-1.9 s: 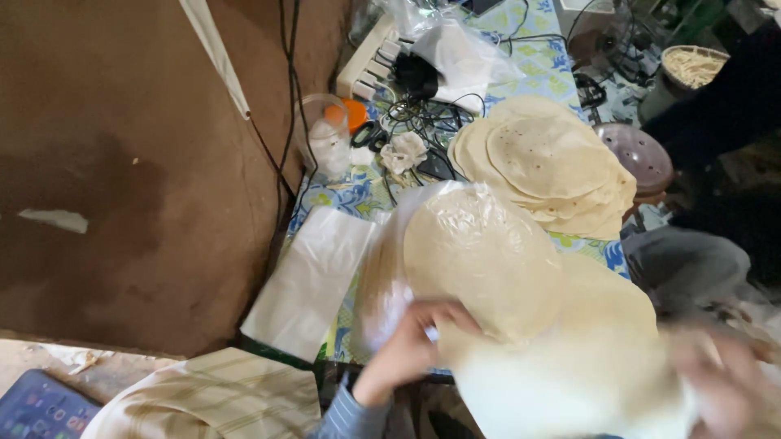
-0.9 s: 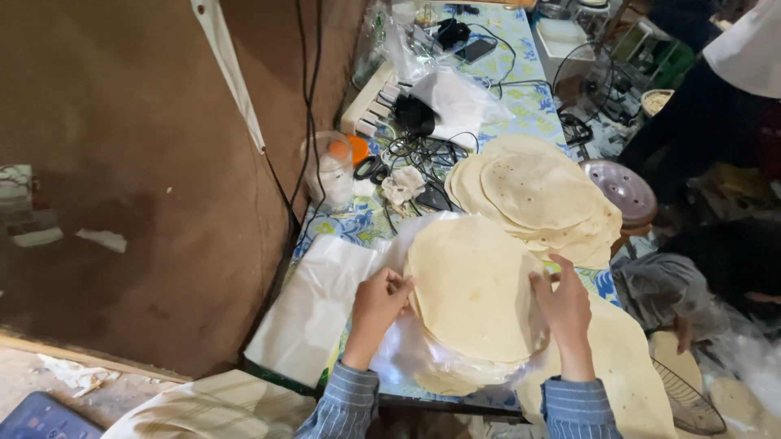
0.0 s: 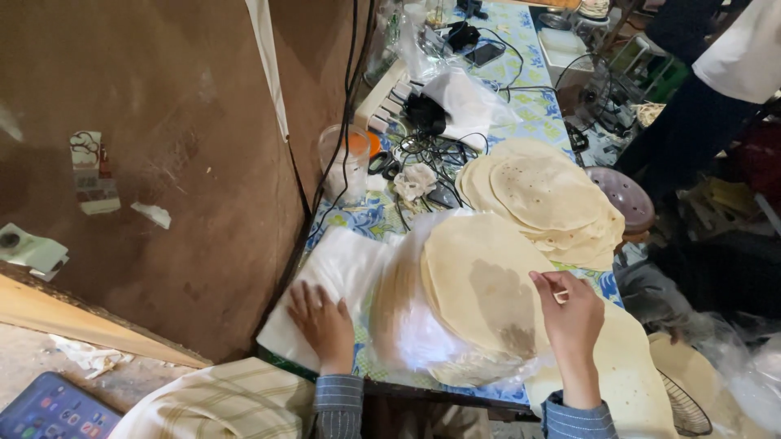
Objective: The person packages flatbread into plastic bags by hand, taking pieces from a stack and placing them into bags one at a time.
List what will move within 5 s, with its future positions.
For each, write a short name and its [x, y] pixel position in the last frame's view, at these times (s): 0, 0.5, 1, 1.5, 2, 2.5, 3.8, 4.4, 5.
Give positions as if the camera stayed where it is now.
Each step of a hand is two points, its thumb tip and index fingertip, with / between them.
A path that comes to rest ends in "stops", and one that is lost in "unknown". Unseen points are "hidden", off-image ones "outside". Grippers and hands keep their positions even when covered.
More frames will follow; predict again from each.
clear plastic bag: [325, 299] [329, 298] [324, 299] [324, 297] [323, 298] [327, 300] [341, 296] [452, 274] [507, 289]
left hand: [341, 300]/[317, 287] [369, 305]/[343, 295] [371, 311]/[363, 304] [368, 323]/[344, 321] [363, 321]/[332, 306] [366, 333]/[360, 331] [327, 316]/[313, 301] [335, 320]/[308, 303] [418, 279]/[404, 250]
right hand: [534, 275]/[542, 280] [460, 305]/[458, 297] [380, 313]/[378, 295] [385, 319]/[384, 299] [385, 319]/[384, 299] [389, 317]/[385, 296] [386, 327]/[378, 289] [536, 267]/[529, 242] [580, 277]/[536, 260]

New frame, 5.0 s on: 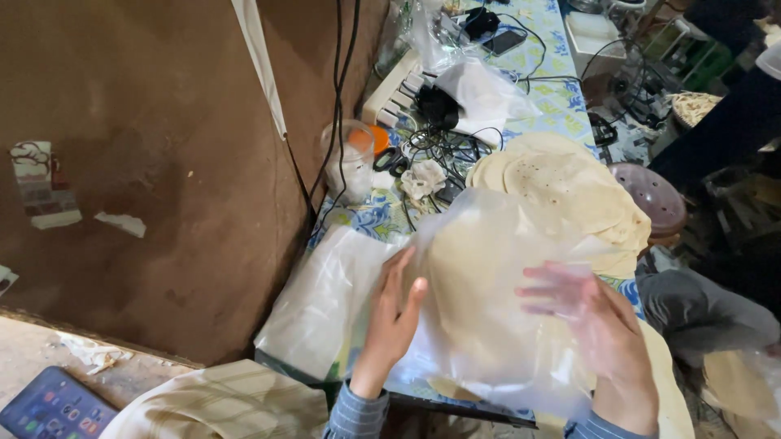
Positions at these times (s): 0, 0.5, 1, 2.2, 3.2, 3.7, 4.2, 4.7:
clear plastic bag: [512, 299] [557, 291] [595, 302] [497, 292] [492, 288] [487, 295] stops
left hand: [422, 282]/[409, 251] [459, 283]/[438, 244] [485, 309]/[481, 246] [426, 314]/[420, 299] [492, 291]/[478, 258] [431, 285]/[410, 251] [369, 294]/[367, 276] [372, 300]/[368, 284]
right hand: [592, 289]/[546, 269] [677, 301]/[655, 266] [699, 312]/[687, 289] [575, 338]/[583, 304] [499, 289]/[511, 259] [569, 322]/[570, 308] [531, 382]/[552, 346] [530, 386]/[540, 358]

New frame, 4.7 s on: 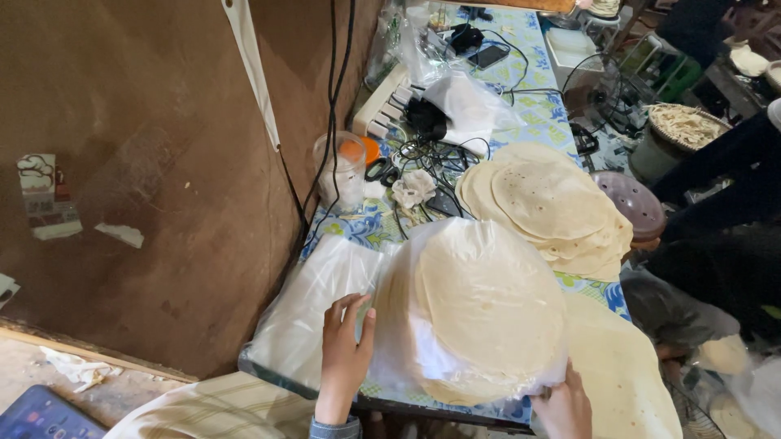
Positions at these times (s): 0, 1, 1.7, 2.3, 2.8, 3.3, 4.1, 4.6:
round flatbread: [611, 374] [607, 368] [608, 367] [598, 385] [610, 413] [481, 307] [485, 296] [490, 298]
clear plastic bag: [307, 310] [307, 310] [307, 310] [307, 310] [307, 310] [307, 310] [315, 304] [422, 311]
left hand: [371, 313]/[367, 296] [380, 320]/[376, 302] outside/[559, 387] [576, 437]/[561, 388] [508, 385]/[502, 370] [428, 284]/[422, 278] [351, 305]/[317, 291] [373, 328]/[407, 318]
right hand: [530, 393]/[539, 364] [609, 382]/[616, 382] [585, 388]/[578, 372] unknown

